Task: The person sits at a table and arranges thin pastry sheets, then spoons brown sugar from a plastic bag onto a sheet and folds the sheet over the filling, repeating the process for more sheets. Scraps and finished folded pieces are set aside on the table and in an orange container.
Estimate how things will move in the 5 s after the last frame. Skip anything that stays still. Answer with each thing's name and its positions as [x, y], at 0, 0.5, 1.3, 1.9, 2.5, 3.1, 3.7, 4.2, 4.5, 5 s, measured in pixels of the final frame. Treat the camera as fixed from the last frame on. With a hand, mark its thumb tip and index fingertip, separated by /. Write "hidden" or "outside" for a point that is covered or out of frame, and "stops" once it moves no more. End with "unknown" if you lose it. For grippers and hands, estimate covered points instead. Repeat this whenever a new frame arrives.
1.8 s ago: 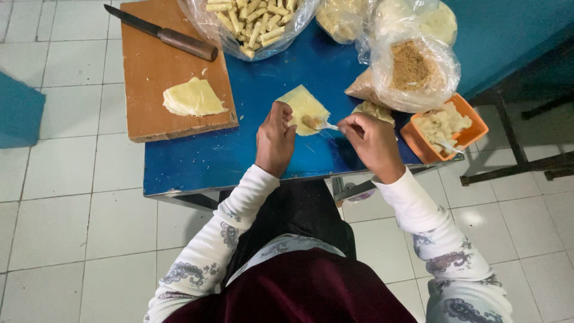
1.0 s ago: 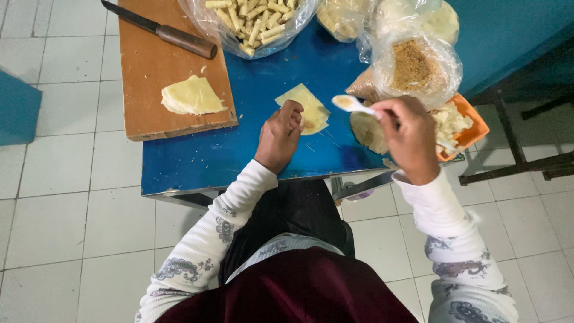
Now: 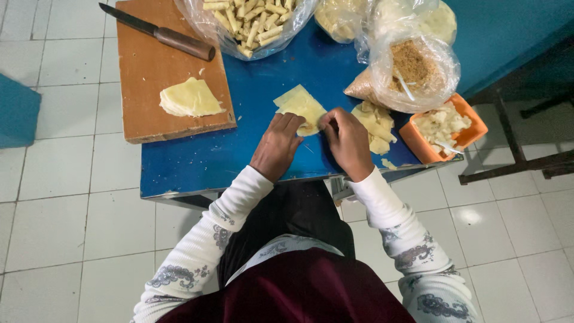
thin pastry sheet: [303, 111] [302, 110] [303, 108] [305, 109] [305, 108] [306, 108] [306, 110] [302, 105] [315, 92] [293, 131]
left hand: [301, 141]/[304, 120] [303, 140]/[304, 121] [299, 117]/[302, 116] [302, 115]/[301, 116] [305, 114]/[301, 115] [303, 116]/[299, 115] [301, 118]/[300, 112] [289, 142]/[297, 128] [294, 137]/[297, 120] [293, 138]/[294, 125]
right hand: [324, 124]/[327, 122] [321, 131]/[318, 117] [313, 118]/[313, 114] [307, 130]/[308, 122] [308, 127]/[311, 118] [309, 125]/[313, 113] [321, 123]/[312, 112] [320, 111]/[303, 94] [322, 97]/[320, 79] [300, 134]/[297, 122]

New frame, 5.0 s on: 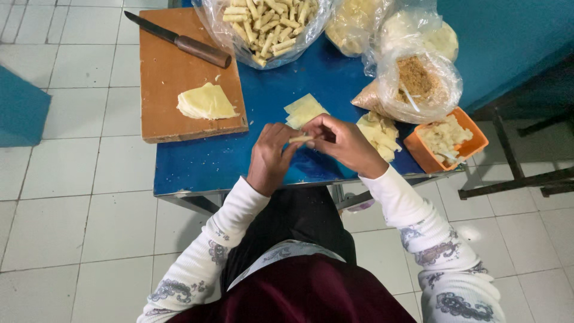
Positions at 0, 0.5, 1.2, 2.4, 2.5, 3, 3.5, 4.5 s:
white plastic spoon: [406, 92] [405, 93] [403, 94] [412, 94] [422, 91] [356, 126] [310, 150] hidden
thin pastry sheet: [306, 111] [306, 111] [306, 111] [324, 116] [327, 119] [302, 148] stops
left hand: [300, 145]/[302, 133] [285, 140]/[275, 120] [296, 134]/[284, 125] [312, 118]/[305, 117] [312, 122]/[306, 125] [277, 156]/[272, 148] [283, 155]/[272, 138] [283, 157]/[274, 138]

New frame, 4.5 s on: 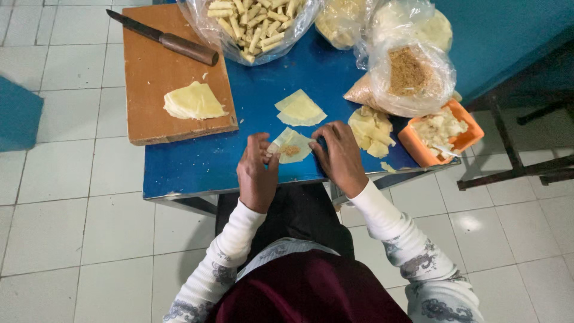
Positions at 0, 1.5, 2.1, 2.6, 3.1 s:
left hand: [277, 154]/[267, 136] [288, 139]/[288, 141] [283, 147]/[283, 144] [289, 154]/[289, 146] [286, 157]/[285, 143]
right hand: [311, 143]/[316, 134] [297, 139]/[298, 135] [293, 157]/[295, 148] [295, 151]/[294, 144] [294, 148]/[294, 141]

